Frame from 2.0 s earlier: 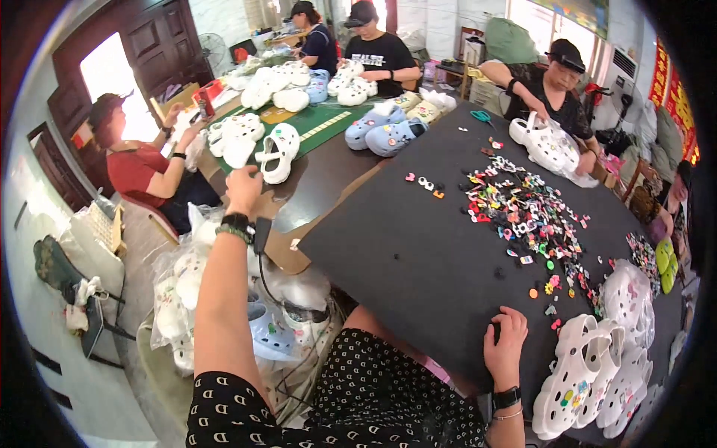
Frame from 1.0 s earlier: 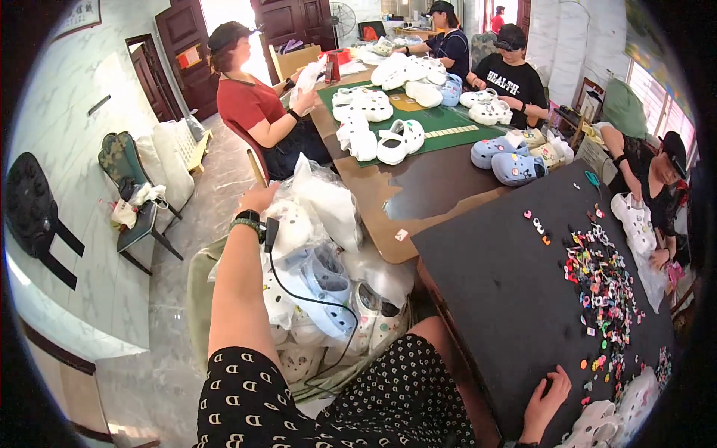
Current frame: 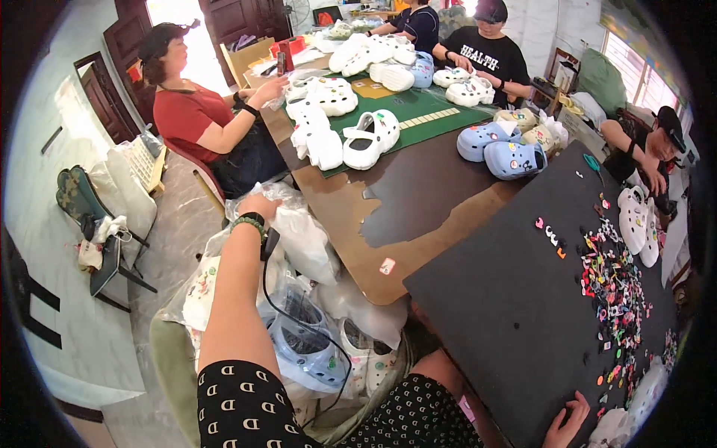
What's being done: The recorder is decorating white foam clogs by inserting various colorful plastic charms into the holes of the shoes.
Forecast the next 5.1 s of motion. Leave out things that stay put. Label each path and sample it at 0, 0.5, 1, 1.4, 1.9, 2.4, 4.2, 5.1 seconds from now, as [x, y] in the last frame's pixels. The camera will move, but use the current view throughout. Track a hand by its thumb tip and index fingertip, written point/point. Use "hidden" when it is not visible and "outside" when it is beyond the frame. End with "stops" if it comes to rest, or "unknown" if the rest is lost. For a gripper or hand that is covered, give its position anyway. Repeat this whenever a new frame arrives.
clear plastic bag of cream clogs: [218, 289] [234, 305] [241, 440] outside [476, 446] [550, 391] hidden hidden
clear plastic bag of white clogs: [303, 235] [291, 238] outside hidden hidden hidden hidden hidden
left hand: [285, 201]/[265, 194] [240, 193]/[236, 211] [114, 106]/[88, 168] outside unknown
right hand: [567, 409]/[571, 403] [563, 409]/[569, 402] [572, 406]/[596, 386] unknown

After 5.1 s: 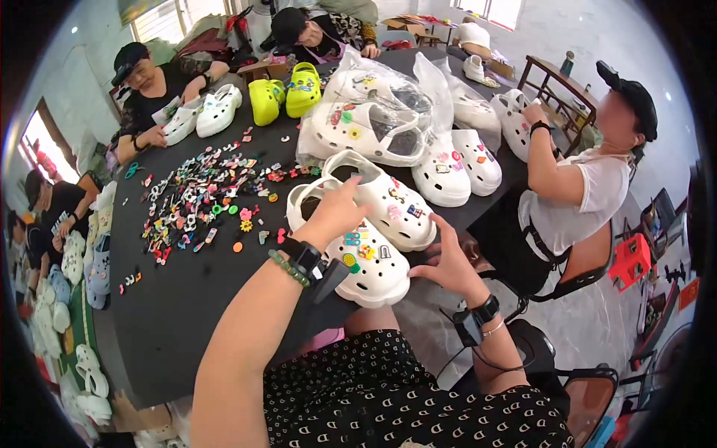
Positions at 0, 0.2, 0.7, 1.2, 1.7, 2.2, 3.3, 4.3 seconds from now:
white clog with pineapple charm: [356, 255] [349, 260] [204, 301] [185, 339] [190, 341] [187, 329] [189, 332] [182, 334]
white clog with cartoon charms: [387, 202] [379, 203] [163, 236] [144, 320] stops
left hand: [372, 209]/[357, 178] [354, 211]/[344, 199] [154, 284]/[154, 274] [152, 344]/[150, 337] [162, 346]/[157, 341] [158, 335]/[150, 334] [163, 332]/[153, 334] [175, 335]/[143, 319]
right hand: [410, 275]/[434, 215] [404, 279]/[430, 223] [335, 300]/[331, 255] [295, 321]/[281, 300] [288, 331]/[276, 318] [294, 299]/[289, 283] [206, 246]/[210, 225] [191, 305]/[185, 299]

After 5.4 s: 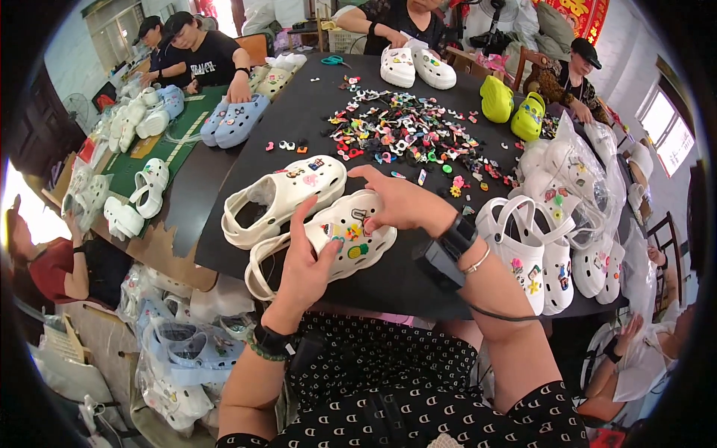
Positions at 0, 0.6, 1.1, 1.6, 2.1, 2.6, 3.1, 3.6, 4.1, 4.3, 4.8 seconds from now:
white clog with pineapple charm: [339, 239] [340, 239] [337, 242] [331, 240] [316, 249] [319, 240] [335, 240] [335, 238] [331, 241] [332, 235] [334, 235]
left hand: [338, 245]/[314, 200] [337, 241]/[329, 203] [337, 237]/[334, 203] [340, 240]/[338, 206] [347, 254]/[352, 221] [338, 235]/[330, 201] [336, 239]/[329, 203] [336, 237]/[331, 201] [339, 242]/[340, 209] [335, 237]/[338, 206] [329, 221]/[311, 189]
right hand: [371, 230]/[357, 176] [366, 235]/[349, 195] [365, 226]/[364, 200] [373, 227]/[372, 208] [374, 239]/[353, 196] [370, 223]/[370, 212] [381, 235]/[382, 229] [374, 239]/[373, 225] [375, 242]/[348, 191] [370, 236]/[351, 188] [370, 230]/[376, 221]

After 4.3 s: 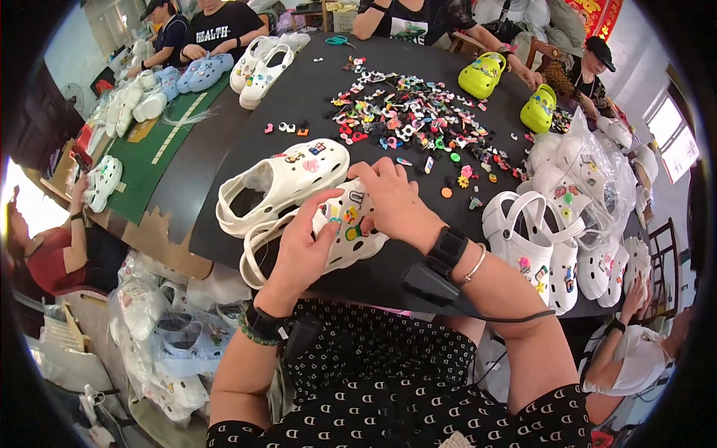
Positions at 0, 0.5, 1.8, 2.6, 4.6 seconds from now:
white clog with pineapple charm: [333, 230] [331, 223] [179, 140] [178, 159] [178, 159]
white clog with cartoon charms: [286, 181] [286, 181] [140, 136] [144, 172] [144, 172]
white clog with yellow star charm: [518, 246] [518, 246] [518, 246] [518, 246] [278, 236]
white clog with blue figure charm: [562, 260] [562, 260] [562, 260] [562, 260] [284, 175]
left hand: [336, 228]/[340, 195] [330, 211]/[311, 176] [144, 149]/[127, 146] [526, 232]/[535, 205] [274, 207]/[273, 217]
right hand: [373, 227]/[354, 176] [373, 220]/[380, 212] [424, 237]/[428, 215] [407, 245]/[409, 214] [419, 233]/[425, 212]

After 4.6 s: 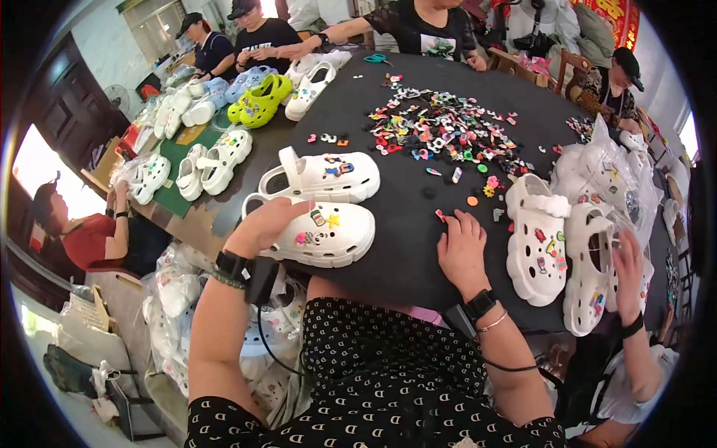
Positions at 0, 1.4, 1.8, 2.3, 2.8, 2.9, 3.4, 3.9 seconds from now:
white clog with yellow star charm: [316, 232] [331, 236] [331, 238] [334, 241] [334, 241] [333, 242] [331, 239] [328, 233]
small red charm: [440, 215] [363, 221] [357, 225] [360, 236] [365, 235] [365, 237] [360, 233] [350, 205]
left hand: [314, 203]/[313, 214] [338, 236]/[348, 217] [339, 240]/[349, 221] [344, 248]/[355, 227] [346, 249]/[356, 226] [348, 251]/[357, 226] [345, 241]/[349, 218] [314, 194]/[311, 211]
right hand: [447, 238]/[452, 218] [369, 229]/[373, 221] [366, 224]/[366, 207] [374, 243]/[359, 208] [373, 240]/[362, 194] [372, 248]/[360, 200] [366, 241]/[368, 202] [371, 259]/[374, 206]

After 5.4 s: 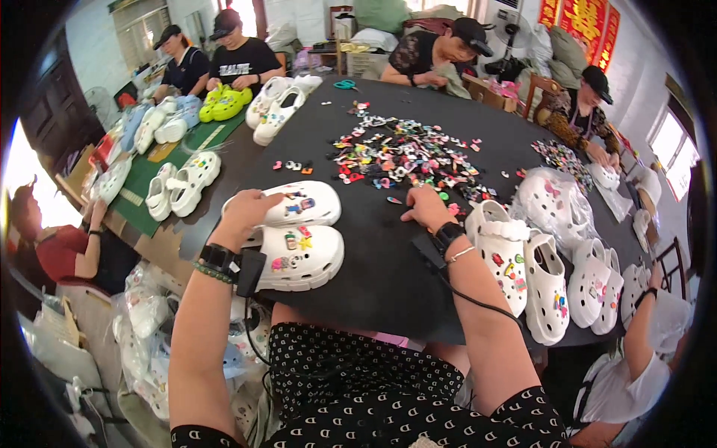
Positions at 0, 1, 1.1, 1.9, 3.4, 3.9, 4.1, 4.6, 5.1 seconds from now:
white clog with blue figure charm: [291, 205] [310, 205] stops
small blue oval charm: [394, 200] [340, 208] [340, 209] [335, 209] hidden hidden hidden hidden hidden
left hand: [279, 196]/[268, 210] [310, 213]/[295, 209] stops
right hand: [405, 221]/[412, 205] [344, 209]/[342, 201] [344, 211]/[341, 203] [347, 203]/[339, 203] [339, 214]/[331, 196] [337, 199]/[341, 196] [341, 196]/[336, 173] [348, 215]/[321, 171] [341, 214]/[335, 170]

